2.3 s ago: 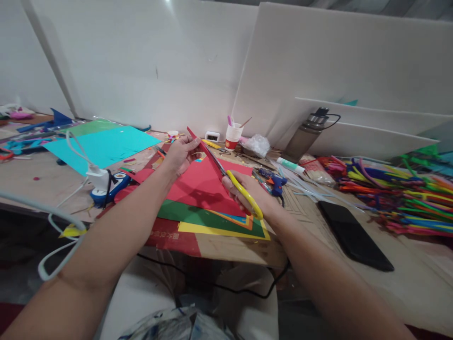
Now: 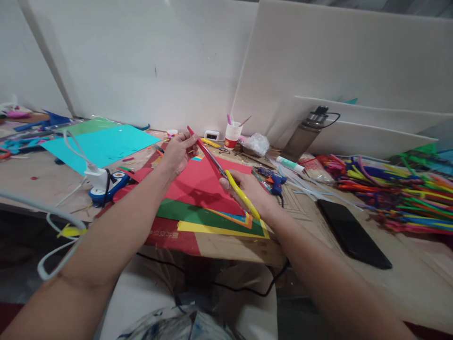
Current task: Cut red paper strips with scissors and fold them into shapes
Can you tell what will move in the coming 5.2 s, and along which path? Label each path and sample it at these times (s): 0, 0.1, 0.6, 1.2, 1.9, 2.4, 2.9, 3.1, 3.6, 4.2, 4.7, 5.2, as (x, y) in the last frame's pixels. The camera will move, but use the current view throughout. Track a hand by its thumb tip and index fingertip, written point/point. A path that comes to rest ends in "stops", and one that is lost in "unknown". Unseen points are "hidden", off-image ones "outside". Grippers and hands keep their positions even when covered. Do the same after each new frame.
red paper strip: (200, 144) (200, 144) (202, 146) (203, 146) (202, 146) (203, 147) (203, 147) (204, 147) (205, 149) stops

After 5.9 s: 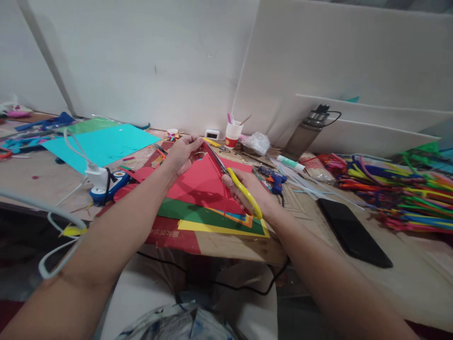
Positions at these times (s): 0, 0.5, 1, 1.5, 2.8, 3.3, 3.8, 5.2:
yellow and red handled scissors: (236, 184) (236, 183) (237, 183) (237, 183) (237, 183) (237, 183) (238, 183) (215, 208)
red paper strip: (207, 150) (209, 151) (209, 152) (210, 152) (212, 153) (213, 155) (213, 156) (188, 143)
left hand: (206, 137)/(202, 142) (207, 139)/(203, 143) (208, 140)/(204, 145) (207, 138)/(204, 143) (209, 140)/(205, 145) (212, 141)/(208, 149) (212, 141)/(208, 149) (174, 128)/(174, 127)
right hand: (222, 176)/(226, 185) (222, 175)/(225, 184) (223, 175)/(227, 184) (222, 175)/(226, 183) (222, 175)/(227, 183) (223, 174)/(229, 185) (222, 174)/(230, 185) (218, 209)/(215, 201)

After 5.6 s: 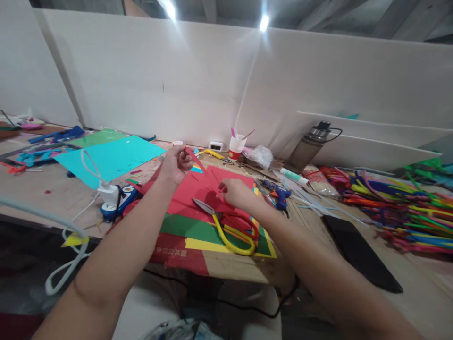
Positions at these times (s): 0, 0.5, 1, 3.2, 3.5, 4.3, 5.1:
yellow and red handled scissors: (225, 225) (225, 225) (225, 225) (235, 176) (231, 182) hidden (239, 189)
red paper strip: (217, 184) (215, 171) (220, 173) (210, 160) (213, 159) (208, 154) (200, 155)
right hand: (221, 195)/(219, 191) (220, 182)/(221, 188) (224, 179)/(225, 186) (224, 180)/(227, 170) (221, 187)/(226, 175) unknown

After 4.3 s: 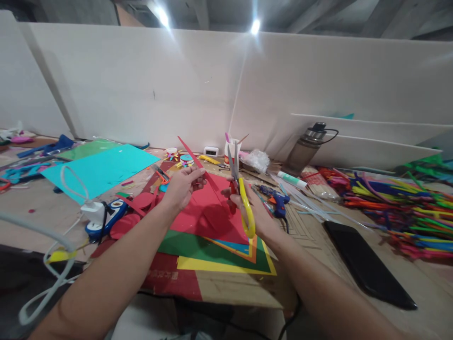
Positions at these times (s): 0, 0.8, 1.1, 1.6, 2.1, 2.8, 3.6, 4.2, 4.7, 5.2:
left hand: (207, 168)/(202, 173) (194, 164)/(191, 167) stops

